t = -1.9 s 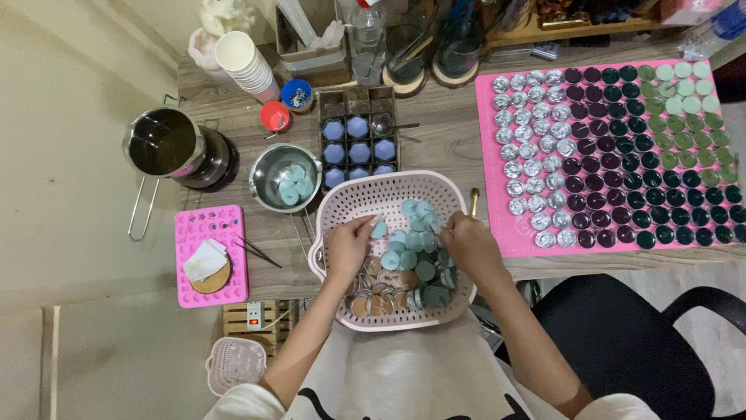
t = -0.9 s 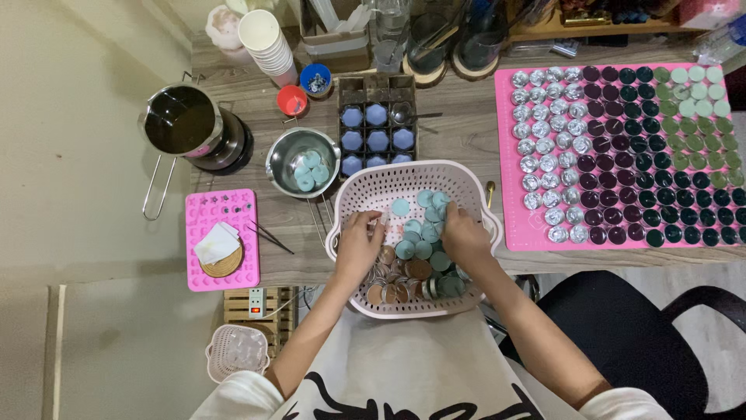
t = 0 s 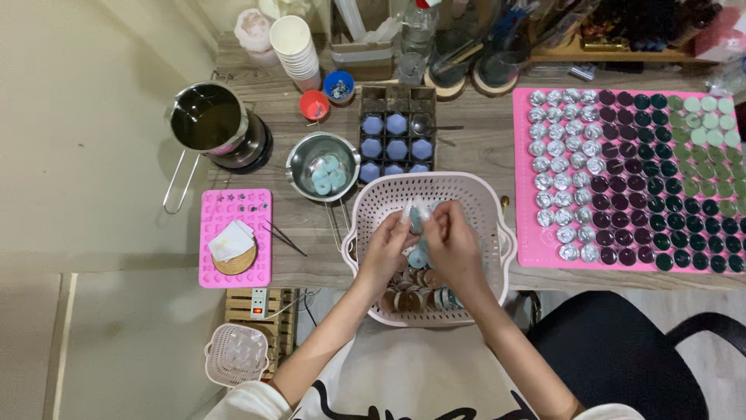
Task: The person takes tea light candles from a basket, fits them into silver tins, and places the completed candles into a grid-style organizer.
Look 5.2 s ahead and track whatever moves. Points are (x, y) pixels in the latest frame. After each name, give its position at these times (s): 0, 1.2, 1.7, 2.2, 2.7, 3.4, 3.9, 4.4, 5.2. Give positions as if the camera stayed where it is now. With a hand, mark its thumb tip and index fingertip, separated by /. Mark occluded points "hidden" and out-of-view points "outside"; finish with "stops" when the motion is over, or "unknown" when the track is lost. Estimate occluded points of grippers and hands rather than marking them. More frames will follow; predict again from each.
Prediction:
tea light in silver tin: (416, 218) (280, 215) (347, 205) (543, 249) (541, 237) (543, 232) stops
light blue tea light candle: hidden hidden hidden hidden hidden hidden (450, 210) (411, 210) (309, 210)
left hand: (405, 219)/(416, 213) (250, 205)/(286, 212) (340, 214)/(333, 174) (412, 245)/(401, 214) (409, 243)/(401, 225) (464, 213)/(455, 199) (450, 215)/(443, 209) (404, 208)/(384, 184) (297, 207)/(294, 194)
right hand: (425, 219)/(434, 221) (314, 164)/(326, 168) (355, 213)/(350, 228) (549, 251)/(540, 252) (546, 240)/(532, 245) (563, 230)/(556, 232) (485, 209)/(493, 199) (419, 202)/(410, 205) (322, 208)/(323, 225)

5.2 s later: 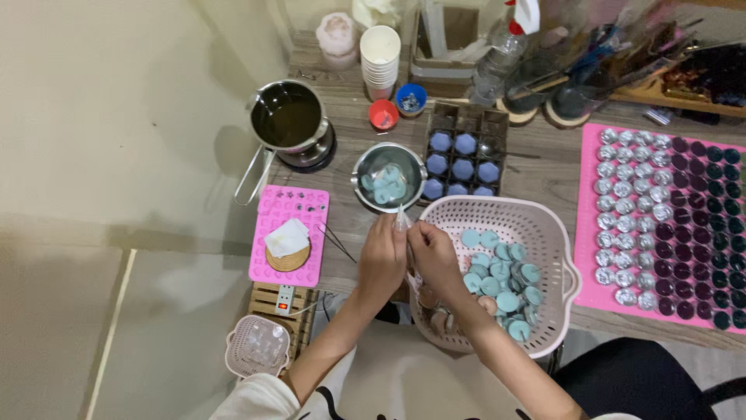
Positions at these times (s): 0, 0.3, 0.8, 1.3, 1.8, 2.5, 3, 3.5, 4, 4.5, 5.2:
light blue tea light candle: (402, 228) (367, 220) (350, 215) (349, 210) (348, 219) (345, 213) (338, 197) (346, 199) (346, 203) (351, 203) (359, 206)
left hand: (400, 225)/(396, 211) (359, 217)/(362, 208) (336, 208)/(351, 203) (333, 202)/(355, 196) (335, 204)/(354, 208) (337, 198)/(359, 212) (310, 194)/(343, 181) (324, 193)/(354, 180) (324, 196)/(355, 179) (332, 199)/(363, 186) (337, 198)/(366, 183)
right hand: (411, 226)/(407, 243) (378, 215)/(370, 231) (357, 203)/(350, 215) (358, 198)/(345, 213) (352, 205)/(349, 226) (351, 201)/(342, 221) (358, 190)/(348, 196) (360, 198)/(353, 190) (358, 211)/(352, 195) (364, 208)/(358, 199) (370, 213)/(366, 201)

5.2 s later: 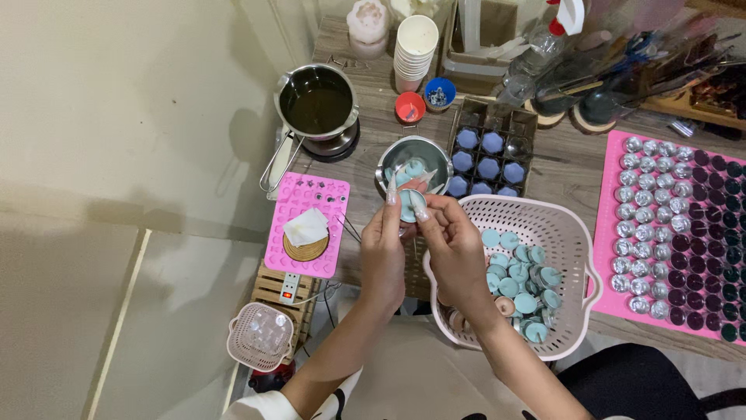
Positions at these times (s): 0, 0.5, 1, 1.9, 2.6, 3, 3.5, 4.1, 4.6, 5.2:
light blue tea light candle: (409, 207) (413, 204) (417, 204) (424, 206) (428, 206) (428, 205) (410, 198) (418, 209) (404, 195) (378, 196)
left hand: (390, 197)/(418, 183) (396, 196)/(424, 187) (400, 195)/(428, 186) (404, 196)/(433, 187) (409, 195)/(436, 186) (411, 197)/(439, 186) (390, 190)/(418, 176) (408, 196)/(423, 198) (388, 178)/(406, 187) (361, 178)/(393, 192)
right hand: (421, 215)/(415, 202) (425, 211)/(419, 203) (428, 211)/(422, 204) (434, 213)/(430, 209) (440, 213)/(432, 207) (442, 212)/(436, 208) (439, 216)/(453, 198) (428, 202)/(426, 206) (417, 188)/(412, 210) (477, 192)/(463, 186)

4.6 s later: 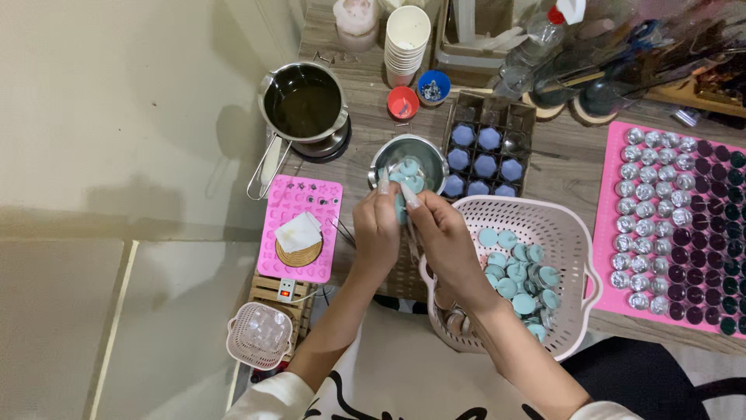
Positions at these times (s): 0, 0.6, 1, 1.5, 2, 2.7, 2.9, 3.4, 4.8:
light blue tea light candle: (400, 207) (373, 206) (466, 249) (474, 244) hidden hidden hidden hidden (478, 242)
tea light in silver tin: hidden hidden hidden hidden (530, 245) (515, 258) (489, 253) (367, 219) (628, 310)
left hand: (382, 189)/(402, 196) (354, 184)/(389, 198) (476, 249)/(473, 250) (493, 252)/(484, 238) (524, 266)/(525, 243) (510, 262)/(513, 240) (482, 252)/(480, 230) (354, 218)/(374, 209) (527, 282)/(520, 265)
right hand: (413, 201)/(408, 224) (477, 200)/(462, 194) (574, 286)/(563, 293) (524, 257)/(539, 249) (544, 250)/(543, 248) (536, 256)/(533, 259) (514, 247)/(508, 249) (427, 177)/(434, 180) (630, 317)/(613, 321)

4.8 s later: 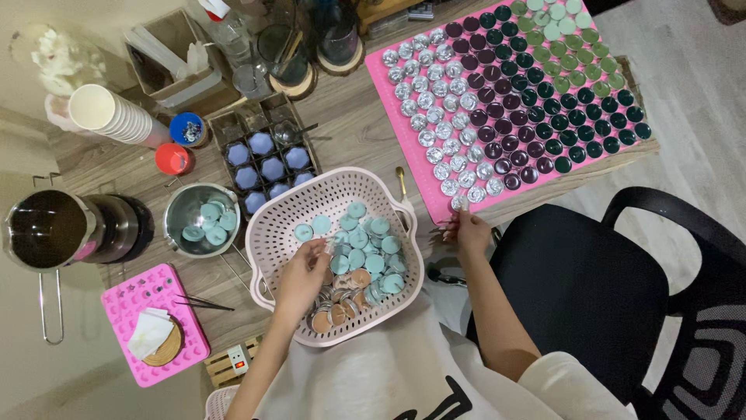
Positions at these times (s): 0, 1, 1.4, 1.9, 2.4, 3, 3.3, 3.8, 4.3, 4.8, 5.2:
tea light in silver tin: hidden hidden hidden hidden (384, 248) (314, 256) (259, 280) (124, 327) (30, 354) (58, 319) (246, 233)
left hand: (325, 254)/(321, 241) (364, 244)/(355, 221) (378, 230)/(371, 222) (385, 243)/(377, 229) (390, 259)/(383, 244) (330, 237)/(333, 236) (288, 259)/(287, 254) (168, 295)/(188, 284) (74, 327)/(110, 306) (113, 301)/(110, 278) (275, 233)/(280, 203)
right hand: (463, 208)/(455, 219) (447, 198)/(441, 206) (432, 211)/(433, 214) (419, 213)/(421, 210) (421, 220)/(423, 217) (342, 235)/(358, 239) (294, 246)/(306, 253) (211, 280)/(219, 284) (142, 261)/(159, 276) (182, 245)/(189, 259) (301, 222)/(299, 235)

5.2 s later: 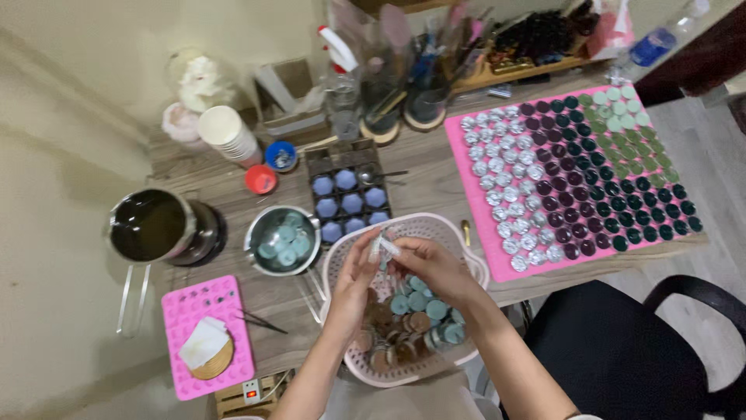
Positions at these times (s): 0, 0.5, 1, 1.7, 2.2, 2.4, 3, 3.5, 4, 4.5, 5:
tea light in silver tin: (384, 249) (503, 258) (493, 267) (502, 260) stops
tea light in silver tin: hidden hidden hidden hidden hidden hidden hidden (442, 254) (420, 265) (317, 295) (227, 293)
left hand: (375, 255)/(377, 230) (406, 275)/(396, 262) (413, 275)/(400, 264) (426, 284)/(400, 270) (433, 259)/(423, 254) (446, 258)/(429, 258) (440, 254)/(426, 247) (452, 253)/(444, 252) (413, 259)/(409, 251) (303, 295)/(312, 293) (215, 300)/(225, 284)
right hand: (394, 250)/(387, 261) (513, 265)/(502, 270) (505, 271)/(496, 276) (521, 267)/(502, 275) (536, 262)/(529, 265) (531, 259)/(525, 260) (507, 255)/(502, 252) (492, 259)/(493, 256) (430, 265)/(430, 266) (330, 292)/(330, 308) (270, 246)/(278, 246)

